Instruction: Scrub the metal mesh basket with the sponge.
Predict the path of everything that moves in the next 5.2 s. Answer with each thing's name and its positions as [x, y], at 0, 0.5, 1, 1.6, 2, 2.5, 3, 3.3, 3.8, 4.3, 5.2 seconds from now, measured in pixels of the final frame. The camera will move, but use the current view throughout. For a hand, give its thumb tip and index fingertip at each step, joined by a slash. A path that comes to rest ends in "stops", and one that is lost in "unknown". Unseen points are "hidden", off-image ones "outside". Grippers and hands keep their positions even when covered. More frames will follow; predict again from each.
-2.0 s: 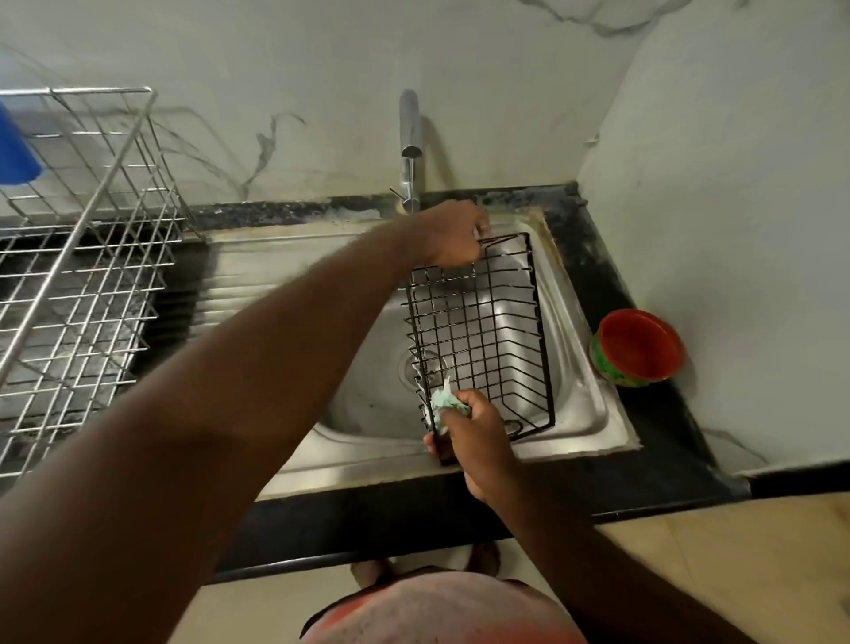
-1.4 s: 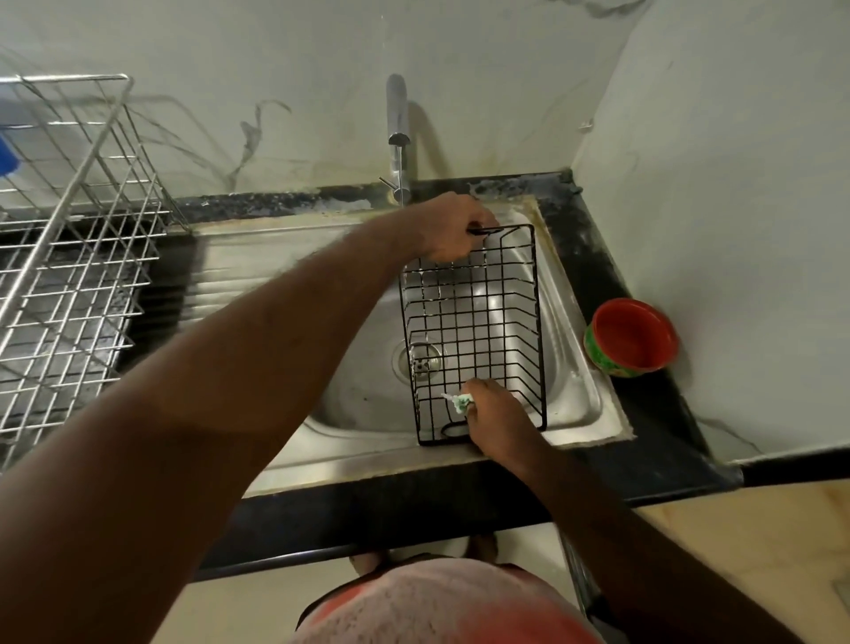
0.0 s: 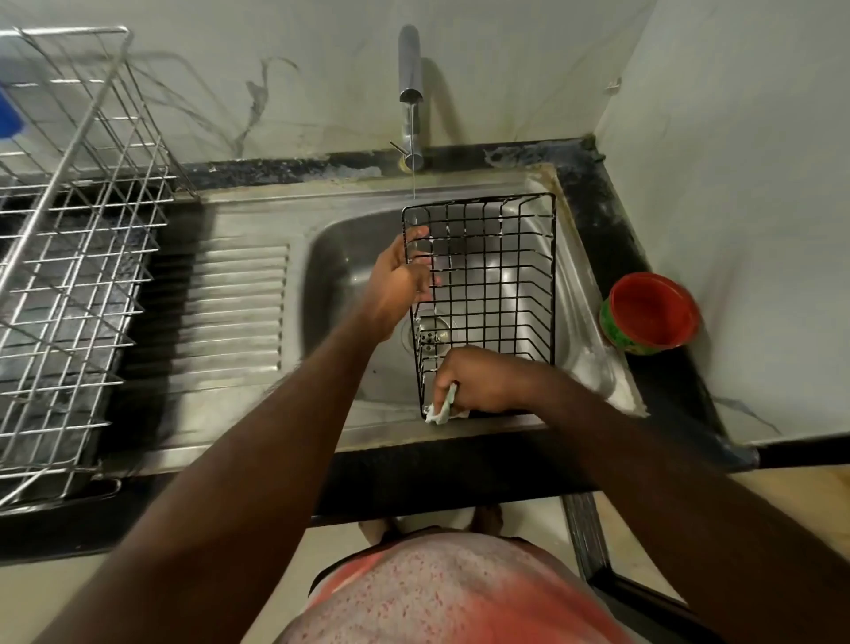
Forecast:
small pale green sponge: [442, 405] [437, 390] [464, 377] [450, 390] [464, 375] [485, 382] [491, 388] [496, 392] [445, 416] [445, 414] [472, 371]
left hand: [420, 280]/[426, 238] [417, 283]/[428, 239] [419, 285]/[427, 239] [415, 288]/[425, 240] [417, 287]/[425, 238] [419, 282]/[423, 237] [419, 281]/[426, 236] [419, 280]/[424, 235] [420, 280]/[425, 235] [421, 279]/[424, 233] [462, 225]/[467, 230]
right hand: [456, 405]/[432, 410] [439, 391]/[434, 392] [470, 366]/[445, 372] [464, 394]/[445, 387] [479, 379]/[462, 366] [497, 386]/[485, 374] [509, 378]/[495, 368] [499, 387]/[492, 376] [446, 420]/[444, 421] [448, 414]/[446, 409] [480, 375]/[467, 360]

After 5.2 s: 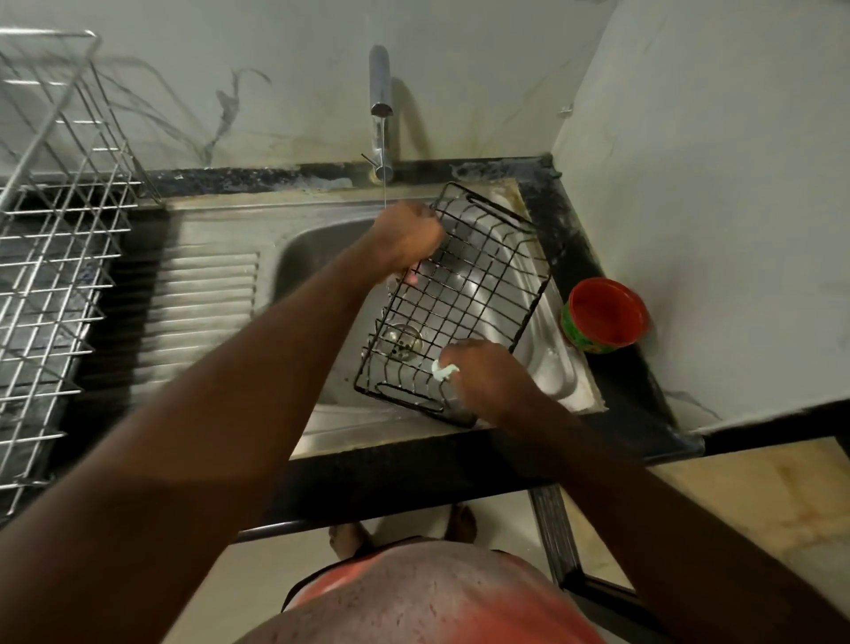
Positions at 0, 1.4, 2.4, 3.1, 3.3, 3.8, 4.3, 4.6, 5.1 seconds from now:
black wire mesh basket: [454, 305] [451, 349] [459, 349] [457, 348] stops
small pale green sponge: [444, 370] [408, 399] [391, 378] [426, 400] [408, 388] [418, 371] [449, 365] [466, 393] [488, 386]
left hand: [432, 231]/[436, 237] [429, 315]/[410, 280] [440, 307]/[420, 286] [438, 309]/[417, 284] [436, 309]/[417, 284] [426, 313]/[420, 283] [427, 310]/[419, 283] stops
right hand: [451, 374]/[439, 361] [411, 404]/[403, 388] [404, 381]/[384, 373] [429, 405]/[417, 402] [415, 391]/[401, 387] [420, 379]/[407, 371] [453, 373]/[441, 368] [470, 398]/[456, 402] [494, 388]/[481, 387]

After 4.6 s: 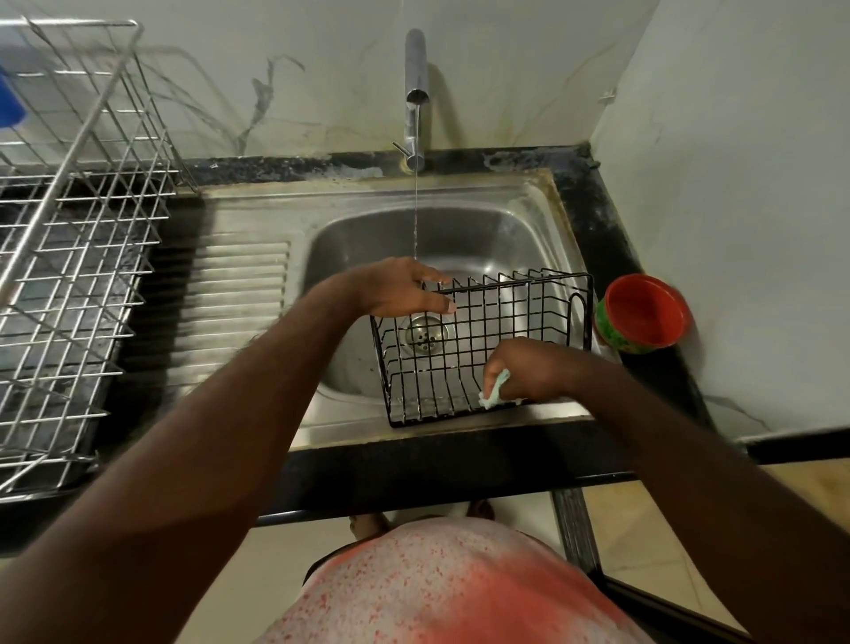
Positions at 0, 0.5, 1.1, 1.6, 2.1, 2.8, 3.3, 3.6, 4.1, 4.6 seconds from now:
black wire mesh basket: [483, 345] [481, 346] [478, 342] [473, 340] [463, 344] [450, 343] stops
small pale green sponge: [494, 390] [516, 383] [460, 303] [414, 317] [484, 292] [440, 334] [411, 362] [390, 310] [403, 322] [432, 359]
left hand: [457, 303]/[449, 276] [452, 301]/[451, 275] [434, 294]/[445, 288] [418, 295]/[434, 296] [396, 293]/[409, 297] [384, 297]/[418, 297] [377, 296]/[408, 297] [377, 294]/[407, 295] [380, 297]/[398, 298] [381, 300]/[414, 291]
right hand: [498, 396]/[483, 399] [523, 386]/[510, 385] [455, 313]/[452, 297] [420, 322]/[415, 309] [482, 297]/[479, 289] [512, 336]/[504, 323] [418, 367]/[415, 352] [379, 314]/[384, 322] [406, 327]/[403, 313] [435, 363]/[434, 359]

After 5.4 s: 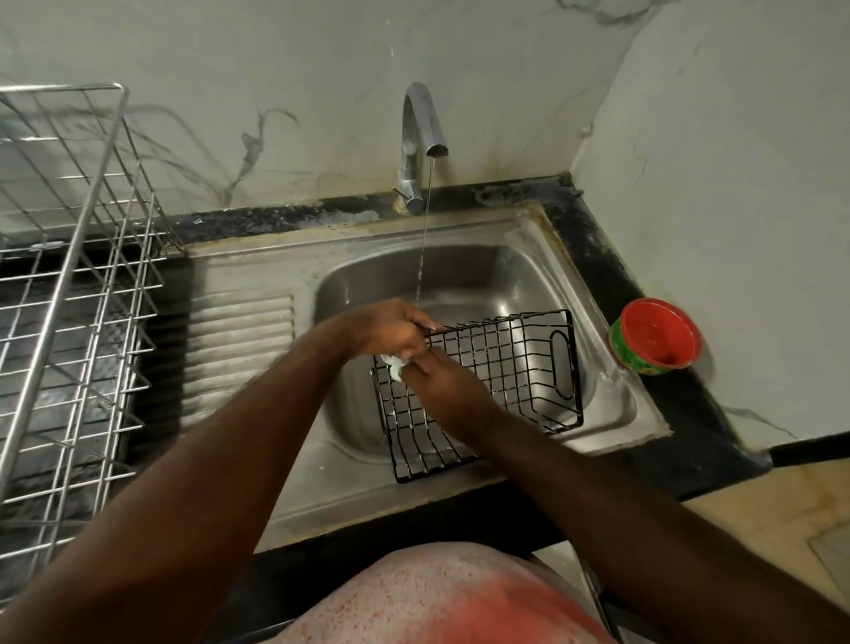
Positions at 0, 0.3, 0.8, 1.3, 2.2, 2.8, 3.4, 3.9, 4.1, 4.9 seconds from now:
black wire mesh basket: [478, 392] [482, 392] [483, 393] [483, 385] [501, 376] [548, 350] [547, 325] [548, 313] [558, 313] [563, 329]
small pale green sponge: [396, 365] [440, 351] [518, 329] [418, 411] [540, 364] [584, 256] [590, 310] [594, 311] [566, 303] [567, 342]
left hand: [404, 355]/[436, 338] [412, 355]/[444, 338] [416, 356]/[444, 335] [428, 347]/[441, 339] [524, 279]/[509, 310] [530, 264]/[530, 304] [531, 257]/[545, 284] [526, 256]/[547, 269] [531, 252]/[552, 279] [509, 261]/[504, 284]
right hand: [419, 380]/[413, 370] [465, 386]/[453, 364] [510, 339]/[518, 331] [424, 424]/[418, 417] [511, 327]/[521, 355] [574, 267]/[583, 247] [610, 311]/[580, 259] [606, 319]/[588, 298] [579, 310]/[567, 280] [583, 343]/[544, 325]

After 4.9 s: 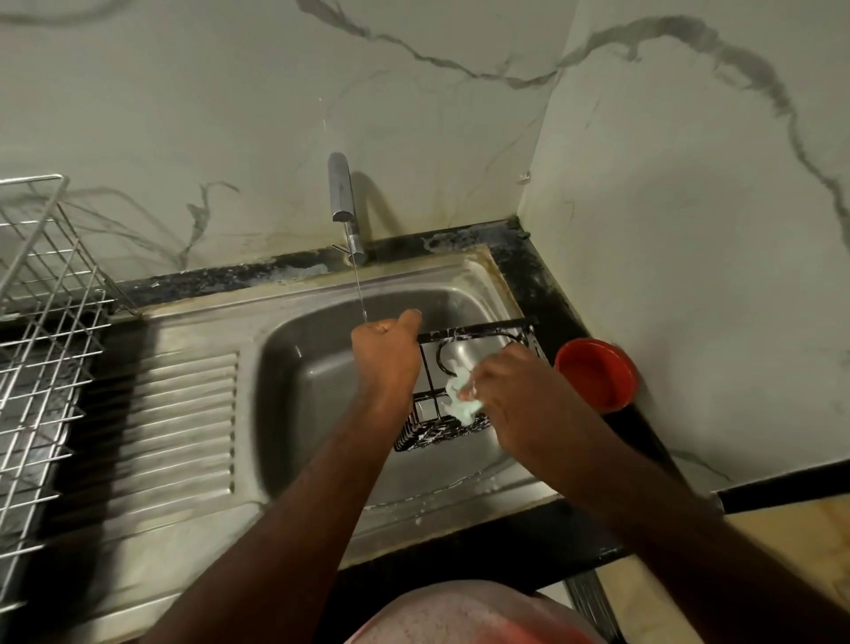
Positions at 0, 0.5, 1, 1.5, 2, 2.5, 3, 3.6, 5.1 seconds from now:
black wire mesh basket: [465, 382] [461, 385] [466, 386] [449, 371] [451, 384] [445, 375] [464, 385] [434, 366] [462, 374]
small pale green sponge: [462, 397] [491, 327] [437, 340] [503, 328] [509, 381] [476, 394] [520, 326] [473, 312] [431, 373]
left hand: [414, 316]/[398, 342] [398, 313]/[389, 330] [422, 317]/[418, 322] [388, 314]/[385, 322] [389, 328]/[390, 331] [377, 337]/[384, 335] [379, 331]/[373, 337] [421, 276]/[421, 299] [384, 286]/[374, 332]
right hand: [476, 397]/[441, 380] [512, 328]/[491, 320] [461, 340]/[430, 323] [520, 335]/[506, 320] [518, 379]/[499, 357] [503, 401]/[486, 398] [503, 325]/[524, 313] [444, 308]/[470, 295] [435, 391]/[417, 375]

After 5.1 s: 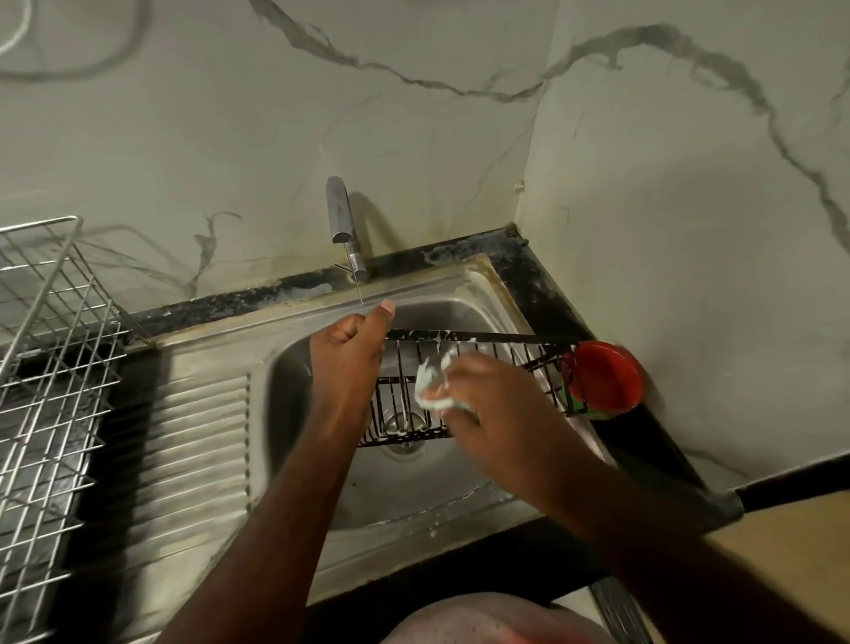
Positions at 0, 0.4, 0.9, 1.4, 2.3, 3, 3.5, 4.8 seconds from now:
black wire mesh basket: [465, 385] [474, 388] [465, 389] [439, 369] [432, 378] [431, 377] [431, 381] [446, 387]
small pale green sponge: [434, 385] [408, 332] [560, 341] [450, 433] [493, 355] [530, 367] [521, 353] [380, 371]
left hand: [384, 304]/[377, 349] [354, 297]/[391, 342] [348, 301]/[362, 344] [327, 307]/[331, 343] [324, 321]/[337, 348] [320, 327]/[337, 342] [323, 328]/[341, 348] [354, 332]/[364, 361]
right hand: [439, 402]/[421, 388] [413, 345]/[401, 323] [562, 328]/[554, 318] [457, 438]/[433, 430] [504, 362]/[485, 349] [529, 362]/[516, 358] [524, 348]/[513, 343] [390, 375]/[370, 364]

